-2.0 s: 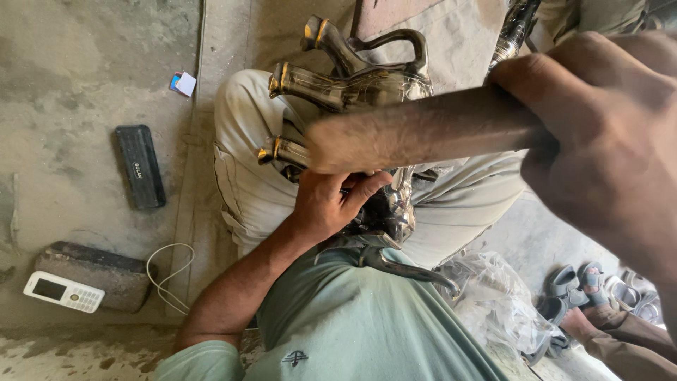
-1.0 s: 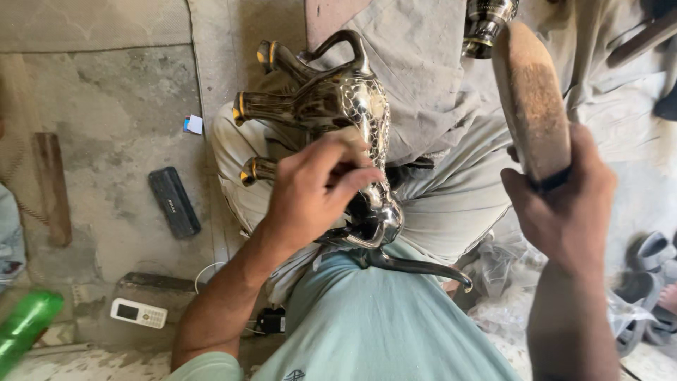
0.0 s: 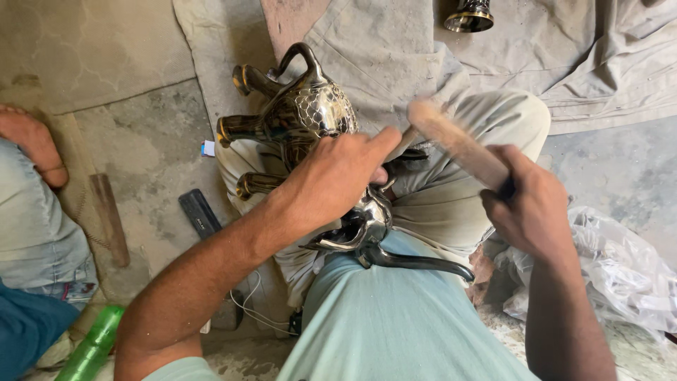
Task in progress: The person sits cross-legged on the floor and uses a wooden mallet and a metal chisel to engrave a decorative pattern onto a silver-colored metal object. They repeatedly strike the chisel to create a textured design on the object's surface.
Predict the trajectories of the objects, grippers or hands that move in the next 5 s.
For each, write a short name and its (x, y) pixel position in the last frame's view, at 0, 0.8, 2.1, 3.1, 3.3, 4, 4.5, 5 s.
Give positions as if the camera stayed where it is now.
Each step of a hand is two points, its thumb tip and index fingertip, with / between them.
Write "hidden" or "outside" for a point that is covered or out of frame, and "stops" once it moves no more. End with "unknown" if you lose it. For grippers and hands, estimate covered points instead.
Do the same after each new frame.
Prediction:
wooden mallet: (481, 164) (531, 209) (538, 154) (459, 93) (458, 87) (435, 100) (474, 90) (437, 110)
small engraving chisel: (400, 146) (403, 188) (278, 178) (320, 159) (314, 156) hidden hidden hidden
left hand: (386, 163)/(384, 145) (367, 184)/(409, 181) (306, 176)/(287, 171) (339, 167)/(318, 153) (338, 163)/(315, 152) (341, 163)/(319, 147) (350, 164)/(330, 155) (352, 164)/(339, 149)
right hand: (482, 188)/(494, 151) (480, 207)/(510, 190) (494, 178)/(525, 167) (484, 121)/(482, 59) (480, 105)/(471, 42) (437, 98)/(385, 61) (489, 90)/(445, 48) (480, 120)/(454, 52)

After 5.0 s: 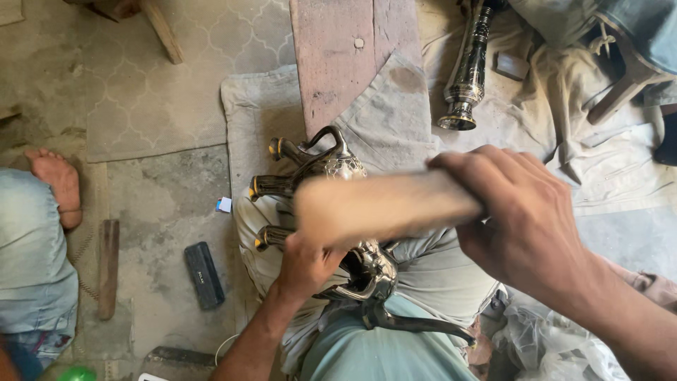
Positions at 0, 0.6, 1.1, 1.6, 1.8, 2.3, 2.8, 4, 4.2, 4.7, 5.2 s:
wooden mallet: (434, 200) (482, 240) (486, 275) (511, 246) (489, 244) (488, 217) (441, 184) (443, 212) (483, 202) (497, 206) (497, 255)
small engraving chisel: hidden (394, 224) (402, 238) (395, 222) (401, 226) (386, 222) (344, 221) hidden hidden (383, 211) (413, 231)
left hand: (359, 238)/(349, 224) (385, 240)/(386, 217) (381, 242)/(408, 228) (385, 239)/(396, 213) (384, 241)/(400, 219) (380, 238)/(388, 215) (360, 239)/(348, 221) (357, 244)/(353, 227) (362, 238)/(351, 220) (388, 233)/(382, 206) (394, 239)/(407, 226)
right hand: (467, 210)/(445, 161) (491, 251)/(489, 223) (476, 278)/(497, 262) (486, 253)/(515, 230) (482, 251)/(498, 229) (503, 229)/(502, 201) (475, 205)/(457, 161) (479, 221)/(469, 169) (478, 196)/(460, 176) (514, 219)/(500, 187) (470, 278)/(487, 260)

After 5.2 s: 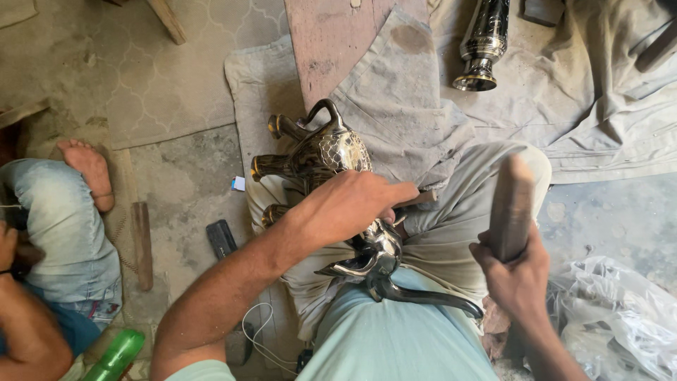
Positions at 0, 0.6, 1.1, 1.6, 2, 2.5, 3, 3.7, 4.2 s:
wooden mallet: (510, 222) (528, 212) (528, 185) (527, 186) (536, 187) (463, 166) (413, 173) (511, 170) (523, 196)
small engraving chisel: (413, 200) (408, 189) (400, 183) (393, 187) (345, 188) (337, 203) (355, 193) (382, 178) (403, 194)
left hand: (393, 210)/(406, 195) (392, 204)/(396, 182) (389, 200)/(388, 179) (384, 207)/(383, 182) (365, 202)/(357, 182) (358, 205)/(339, 198) (359, 209)/(347, 194) (383, 199)/(385, 162) (380, 196)/(395, 185)
right hand: (479, 247)/(499, 228) (490, 236)/(516, 219) (489, 215)/(512, 187) (493, 207)/(514, 187) (501, 206)/(528, 187) (501, 180)/(459, 126) (456, 176)/(415, 121) (530, 201)/(523, 143) (523, 217)/(537, 183)

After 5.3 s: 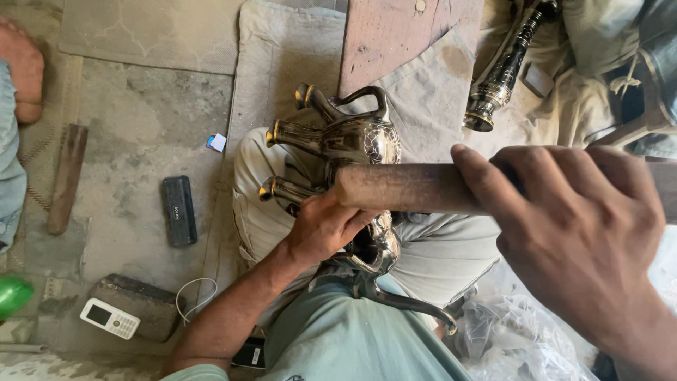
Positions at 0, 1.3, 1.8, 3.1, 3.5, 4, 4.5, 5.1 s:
wooden mallet: (497, 189) (511, 242) (583, 182) (472, 250) (486, 255) (475, 263) (490, 240) (506, 246)
small engraving chisel: hidden (423, 218) (394, 193) (288, 161) (409, 145) (435, 198) (442, 195) (438, 200)
left hand: (377, 212)/(368, 199) (395, 211)/(417, 204) (388, 212)/(394, 184) (307, 168)/(296, 161) (420, 174)/(415, 143) (416, 208)/(439, 191) (427, 200)/(443, 191) (418, 199)/(434, 193)
right hand: (504, 183)/(464, 149) (498, 243)/(522, 227) (501, 215)/(523, 186) (444, 261)/(464, 247) (461, 271)/(479, 255) (454, 283)/(475, 254) (463, 265)/(491, 232) (470, 267)/(501, 241)

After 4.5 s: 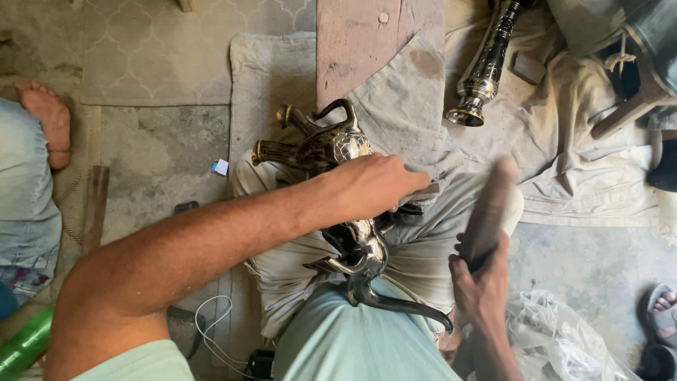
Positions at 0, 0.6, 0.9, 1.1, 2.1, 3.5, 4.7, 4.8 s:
wooden mallet: (482, 233) (498, 237) (472, 258) (466, 255) (478, 181) (498, 250) (468, 172) (461, 158)
small engraving chisel: (420, 192) (413, 197) (414, 209) (411, 219) (374, 176) (404, 211) (353, 184) hidden
left hand: (405, 198)/(421, 188) (393, 198)/(409, 190) (394, 206)/(409, 203) (396, 213)/(420, 211) (373, 194)/(375, 170) (378, 208)/(392, 203) (362, 198)/(358, 171) (355, 198)/(344, 175)
right hand: (458, 261)/(483, 224) (463, 262)/(492, 232) (456, 276)/(484, 249) (464, 272)/(488, 245) (496, 199)/(498, 150) (467, 250)/(497, 227) (478, 168)/(471, 140) (471, 154)/(453, 124)

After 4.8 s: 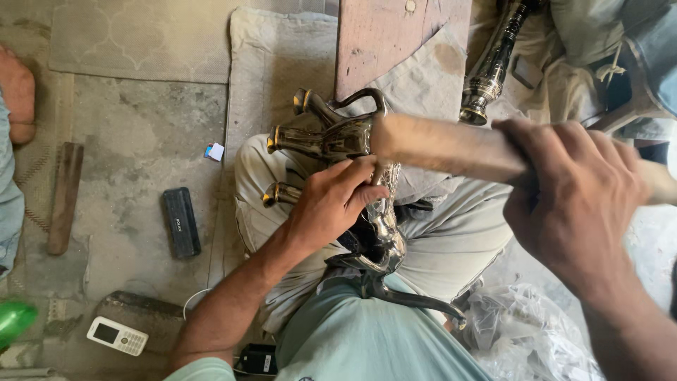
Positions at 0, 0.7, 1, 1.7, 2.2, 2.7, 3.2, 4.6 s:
wooden mallet: (513, 158) (481, 153) (499, 152) (544, 247) (532, 238) (492, 184) (464, 176) (483, 229)
small engraving chisel: hidden hidden hidden (422, 220) (361, 177) (349, 192) hidden (392, 203)
left hand: (391, 192)/(379, 168) (369, 196)/(358, 190) (378, 196)/(367, 181) (391, 214)/(419, 210) (376, 191)/(374, 180) (366, 203)/(356, 193) (355, 207)/(342, 193) (390, 227)/(403, 203)
right hand: (521, 154)/(510, 123) (465, 144)/(442, 116) (516, 162)/(498, 117) (491, 241)/(517, 226) (501, 246)/(529, 233) (512, 196)/(520, 159) (392, 154)/(382, 118) (489, 237)/(502, 212)

